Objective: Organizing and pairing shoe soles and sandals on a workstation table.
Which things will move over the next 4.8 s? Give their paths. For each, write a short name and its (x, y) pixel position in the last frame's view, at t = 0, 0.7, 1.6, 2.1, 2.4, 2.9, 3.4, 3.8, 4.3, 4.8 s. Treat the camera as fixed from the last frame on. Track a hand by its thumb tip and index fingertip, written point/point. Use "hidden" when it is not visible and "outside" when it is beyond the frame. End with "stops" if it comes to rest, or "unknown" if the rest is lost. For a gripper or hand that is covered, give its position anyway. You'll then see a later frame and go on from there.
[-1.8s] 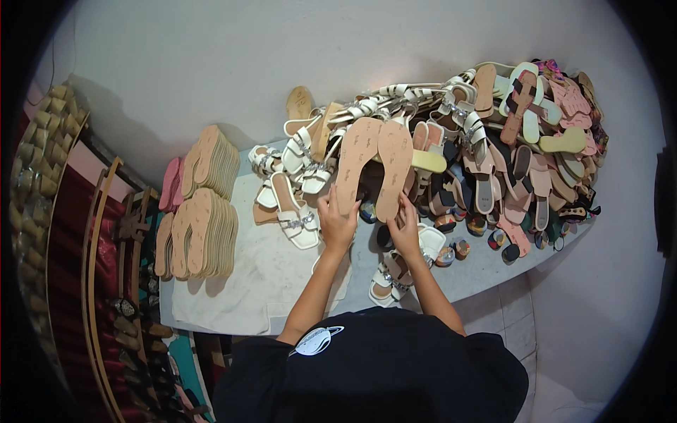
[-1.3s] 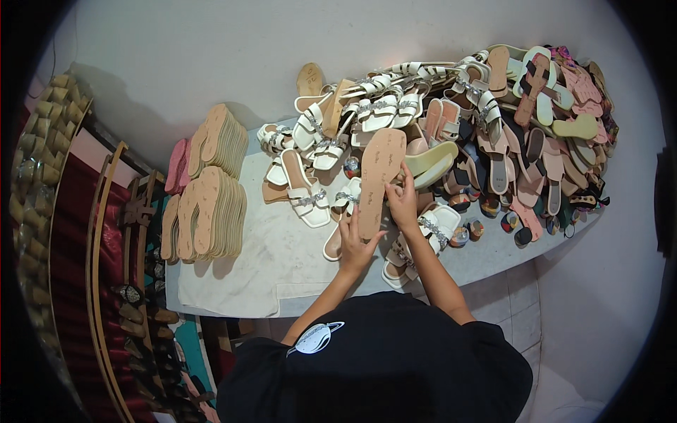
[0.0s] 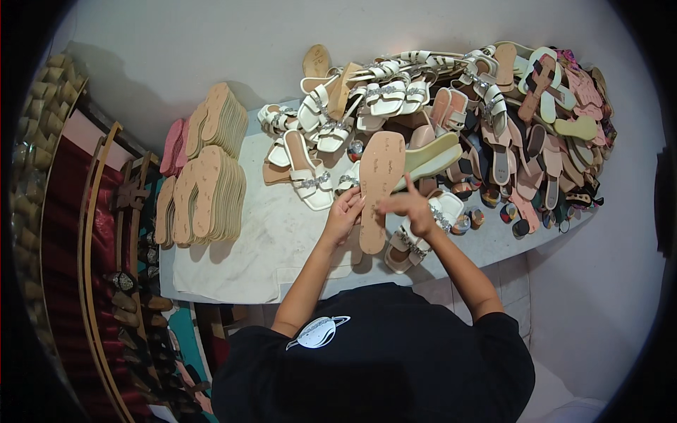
tan printed shoe sole: (379, 187) (302, 197) (183, 223) (180, 193) (188, 194) (191, 193) (189, 193) (189, 193) (184, 196) (185, 200)
left hand: (362, 199)/(364, 187) (291, 212)/(295, 200) (174, 237)/(177, 224) (181, 215)/(181, 204) (188, 213)/(190, 203) (190, 212)/(191, 201) (188, 213)/(186, 202) (188, 213)/(183, 201) (189, 220)/(177, 209) (202, 232)/(181, 222)
right hand: (400, 211)/(380, 207) (310, 276)/(297, 241) (203, 287)/(192, 257) (188, 248)/(181, 221) (190, 245)/(184, 219) (195, 242)/(191, 216) (198, 243)/(190, 216) (199, 244)/(192, 214) (205, 248)/(194, 217) (212, 256)/(201, 233)

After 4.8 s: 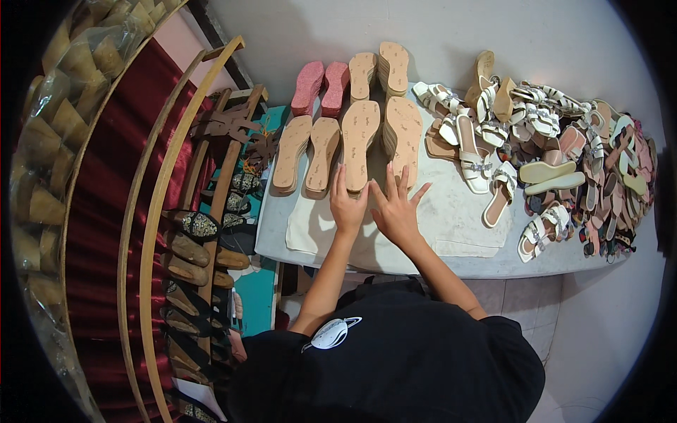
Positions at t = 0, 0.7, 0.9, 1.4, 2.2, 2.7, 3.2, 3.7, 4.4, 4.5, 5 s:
tan sole with pale yellow underside: (547, 171) (547, 171) (547, 171) (547, 171) (547, 171) (547, 172) (540, 163) (528, 176) (528, 191) (520, 183) (521, 188)
left hand: (367, 185)/(343, 166) (372, 183)/(346, 163) (371, 182)/(346, 163) (371, 185)/(352, 165) (505, 207)/(512, 193) (527, 173)/(530, 160) (500, 153)/(508, 150) (502, 145)/(497, 140) (513, 160)/(515, 157) (507, 152)/(509, 149) (512, 154)/(512, 151)

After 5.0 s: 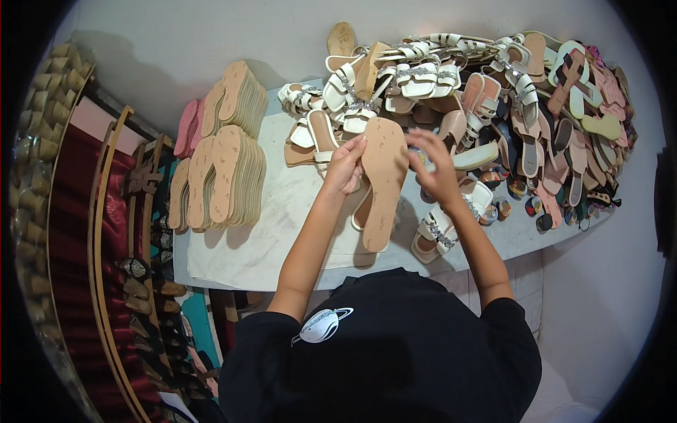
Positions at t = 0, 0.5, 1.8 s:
tan sole with pale yellow underside: (383, 180) (369, 187) (223, 170)
left hand: (361, 140)/(369, 134) (343, 159)/(353, 154) (236, 226)/(212, 212)
right hand: (412, 157)/(410, 141) (371, 132)/(367, 129) (235, 116)/(242, 113)

